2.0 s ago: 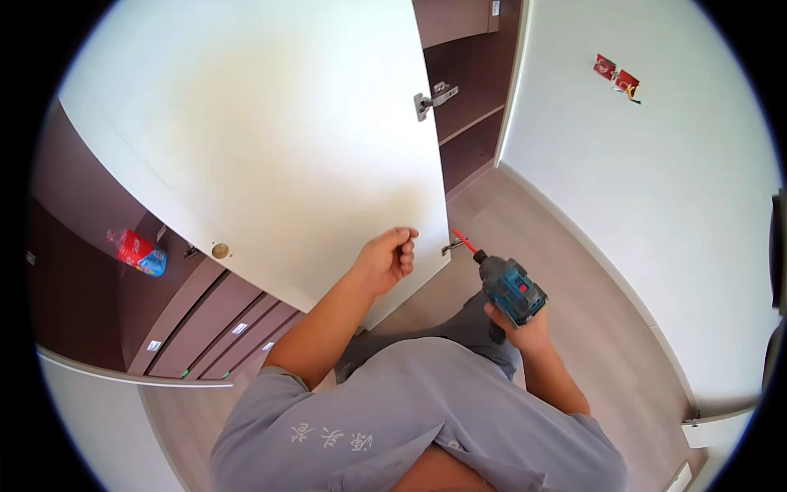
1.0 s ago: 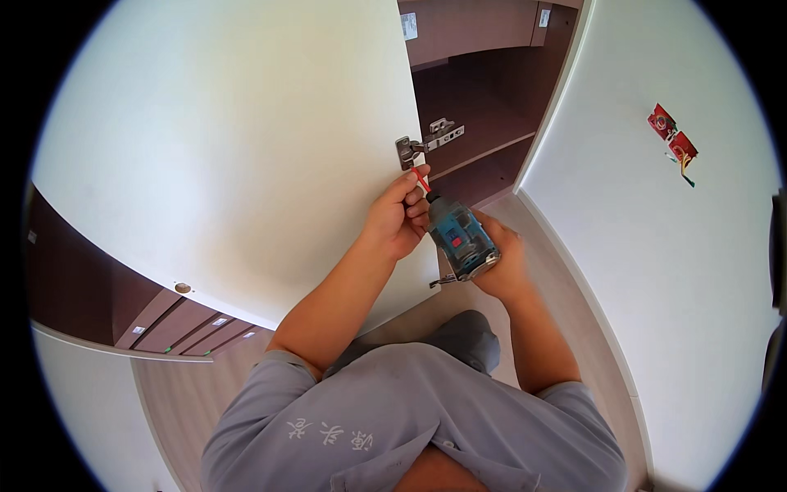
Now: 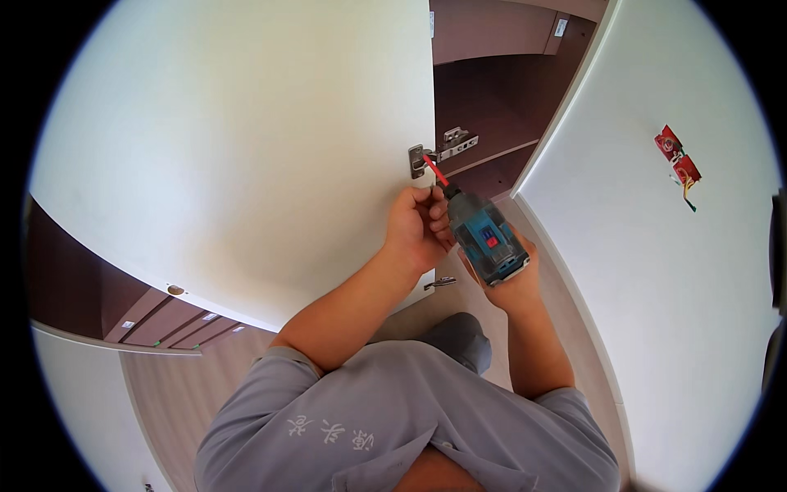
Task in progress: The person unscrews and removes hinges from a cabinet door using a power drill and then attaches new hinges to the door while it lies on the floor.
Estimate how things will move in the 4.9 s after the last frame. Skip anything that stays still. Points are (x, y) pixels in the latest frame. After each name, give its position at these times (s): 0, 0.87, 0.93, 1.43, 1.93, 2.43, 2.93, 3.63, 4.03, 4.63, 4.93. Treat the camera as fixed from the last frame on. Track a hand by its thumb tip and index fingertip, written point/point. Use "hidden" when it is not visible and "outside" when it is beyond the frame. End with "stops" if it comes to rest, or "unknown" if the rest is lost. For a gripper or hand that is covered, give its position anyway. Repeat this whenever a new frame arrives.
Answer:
blue and black cordless drill: (484, 237) (493, 234) (495, 234) (535, 301) (525, 366) (432, 402) (406, 390) (256, 359) (249, 352) stops
metal cabinet hinge: (441, 153) (439, 153) (441, 152) (444, 157) (377, 282) (173, 296) (170, 289) stops
left hand: (429, 193)/(436, 193) (460, 140)/(462, 176) (461, 141)/(463, 174) (473, 151)/(472, 163) (377, 294)/(366, 292) (178, 311)/(176, 312) (170, 299)/(168, 292) (179, 293)/(183, 269) stops
right hand: (465, 259)/(479, 219) (473, 252)/(486, 227) (473, 253)/(487, 228) (494, 307)/(509, 282) (488, 372)/(492, 354) (404, 407)/(399, 393) (376, 387)/(378, 369) (253, 366)/(250, 341) (243, 361)/(243, 343) stops

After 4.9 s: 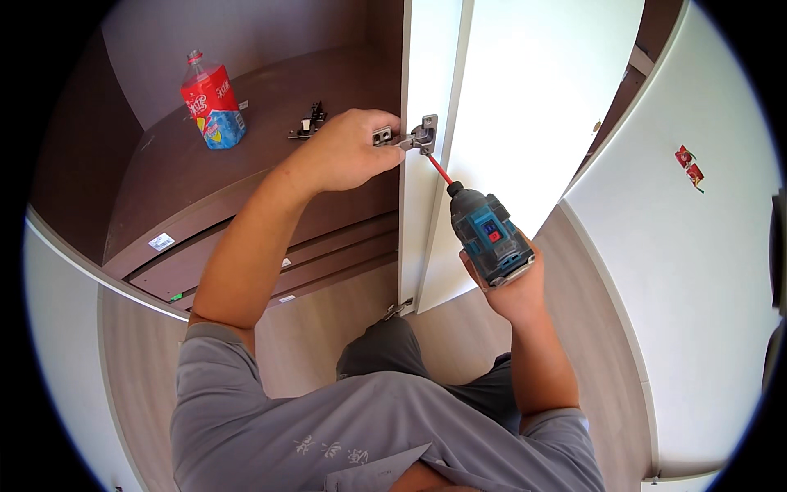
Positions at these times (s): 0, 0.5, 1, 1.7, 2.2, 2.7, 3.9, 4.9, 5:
blue and black cordless drill: (488, 235) (479, 227) (489, 280) (469, 322) (467, 326) (460, 322) (505, 204) (483, 311) (479, 316)
left hand: (396, 153)/(398, 137) (396, 153)/(395, 136) (333, 193)/(339, 189) (380, 260)/(389, 248) (378, 260)/(389, 257) (387, 266)/(398, 259) (399, 247)/(397, 225) (381, 267)/(392, 264) (381, 267)/(393, 265)
right hand: (464, 257)/(479, 235) (473, 251)/(479, 209) (471, 301)/(481, 283) (452, 349)/(457, 331) (451, 351)/(455, 334) (447, 347)/(452, 332) (470, 229)/(482, 207) (464, 330)/(472, 312) (461, 338)/(468, 321)

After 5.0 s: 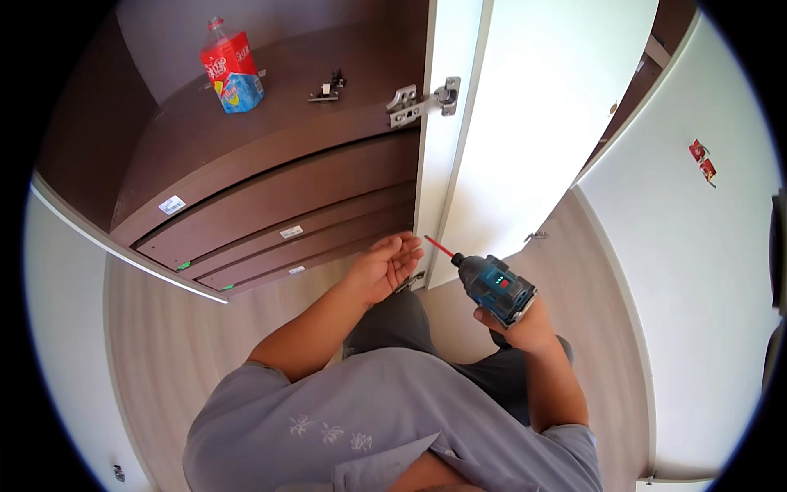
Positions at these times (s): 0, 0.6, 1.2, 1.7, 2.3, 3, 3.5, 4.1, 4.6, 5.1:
blue and black cordless drill: (496, 289) (490, 295) (486, 302) (488, 307) (524, 312) (518, 306) (565, 313) (646, 278) (659, 228) (646, 228)
metal cabinet hinge: (328, 89) (328, 89) (328, 89) (328, 89) (328, 89) (328, 89) (278, 74) (203, 61) (589, 146) (591, 117)
left hand: (396, 238)/(408, 237) (413, 231)/(426, 232) (416, 231)/(429, 231) (422, 235)/(435, 233) (367, 319)/(356, 320) (366, 304)/(357, 303) (320, 86)/(298, 78) (201, 67)/(196, 71) (579, 157)/(596, 143) (588, 126)/(588, 118)
right hand: (477, 311)/(484, 294) (470, 321)/(476, 303) (471, 326)/(475, 301) (473, 326)/(479, 301) (493, 326)/(497, 296) (486, 320)/(493, 300) (535, 323)/(543, 303) (631, 283)/(631, 254) (647, 232)/(643, 208) (635, 229)/(634, 233)

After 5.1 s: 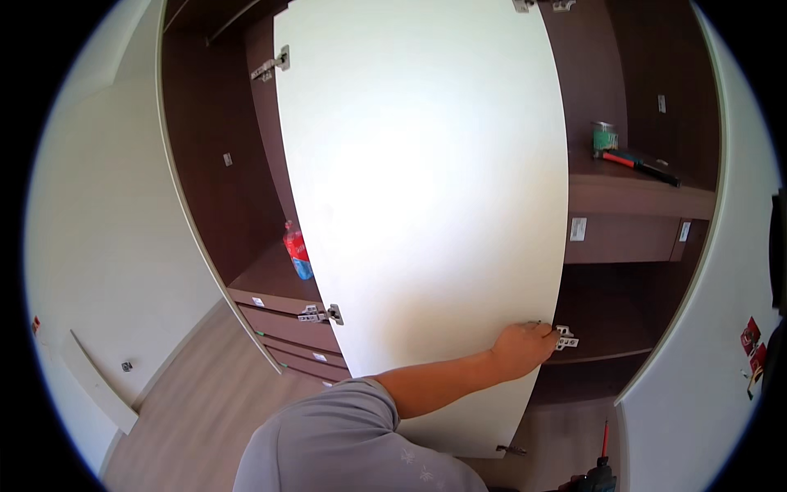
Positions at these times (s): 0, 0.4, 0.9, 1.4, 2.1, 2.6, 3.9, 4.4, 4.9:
blue and black cordless drill: (598, 478) (588, 489) outside outside outside outside (571, 388) (571, 384) (563, 386)
left hand: (549, 346)/(551, 337) (545, 337)/(547, 329) (546, 337)/(550, 333) (549, 335)/(547, 332) (550, 336)/(555, 325) (550, 333)/(556, 320) (533, 350)/(549, 332) (534, 352)/(550, 333) (534, 355)/(545, 340)
right hand: (571, 477)/(575, 482) outside/(577, 486) outside outside/(569, 491) outside/(559, 491) outside/(555, 490) (540, 400)/(554, 390) (545, 401)/(562, 389) (549, 400)/(566, 373)

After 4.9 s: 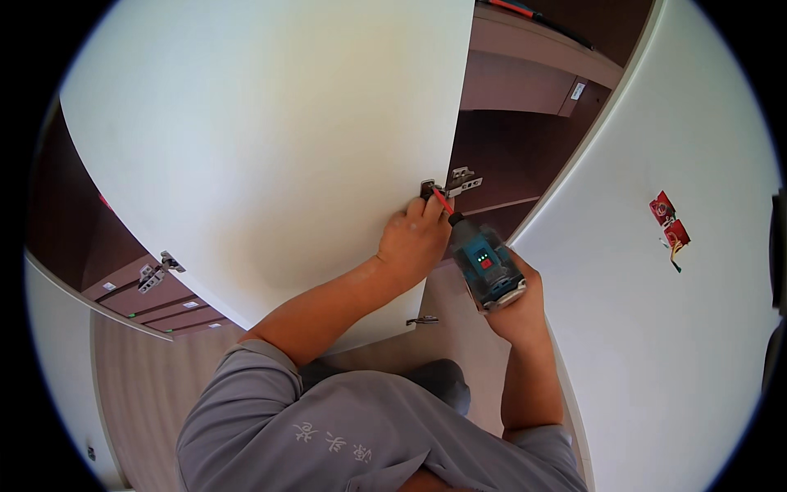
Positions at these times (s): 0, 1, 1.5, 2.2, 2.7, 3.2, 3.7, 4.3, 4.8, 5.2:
blue and black cordless drill: (486, 264) (478, 338) (484, 341) (488, 325) (471, 284) (467, 279) (478, 272) (478, 266) (434, 402) (319, 401)
left hand: (432, 227)/(441, 208) (403, 262)/(405, 252) (401, 266)/(401, 253) (419, 249)/(422, 247) (430, 219)/(434, 212) (394, 297)/(401, 296) (313, 345)/(320, 343) (261, 397)/(266, 396) (271, 364)/(270, 356) (287, 360)/(291, 344)
right hand: (474, 283)/(484, 248) (453, 357)/(460, 334) (456, 362)/(466, 340) (458, 344)/(468, 319) (444, 301)/(458, 284) (453, 297)/(466, 269) (446, 281)/(457, 265) (447, 281)/(462, 260) (418, 411)/(422, 394) (330, 407)/(321, 386)

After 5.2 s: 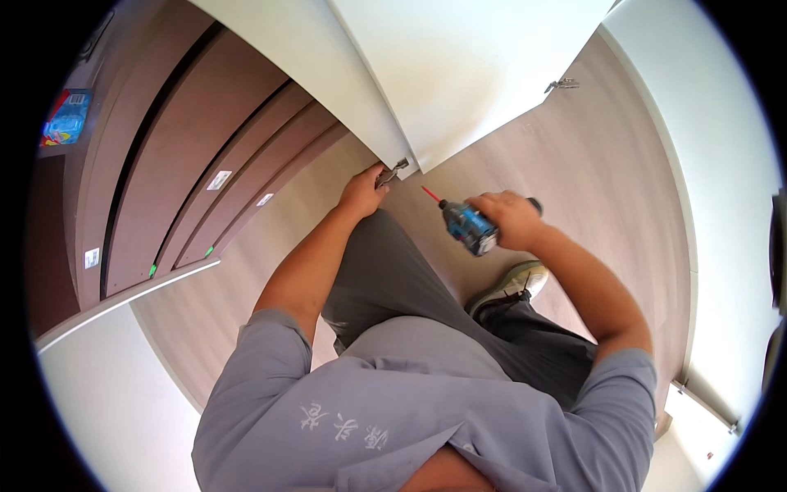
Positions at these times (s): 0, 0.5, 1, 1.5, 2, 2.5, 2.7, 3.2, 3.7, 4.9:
blue and black cordless drill: (472, 226) (439, 217) (440, 216) (440, 215) (445, 222) (443, 242) (446, 228) (440, 216) (440, 215) (560, 223)
metal cabinet hinge: (392, 172) (392, 169) (392, 169) (394, 169) (388, 171) (386, 170) (386, 170) (392, 169) (393, 169) (446, 201)
left hand: (388, 191)/(385, 167) (391, 182)/(385, 168) (393, 179)/(388, 167) (394, 180)/(388, 167) (381, 171)/(370, 158) (383, 182)/(388, 181) (353, 177)/(358, 171) (388, 183)/(380, 165) (390, 182)/(383, 167) (439, 220)/(431, 207)
right hand: (488, 230)/(470, 202) (453, 217)/(438, 194) (453, 215)/(439, 193) (453, 209)/(438, 191) (458, 216)/(442, 197) (455, 232)/(437, 216) (459, 223)/(443, 205) (453, 211)/(437, 193) (453, 210)/(438, 193) (566, 228)/(566, 201)

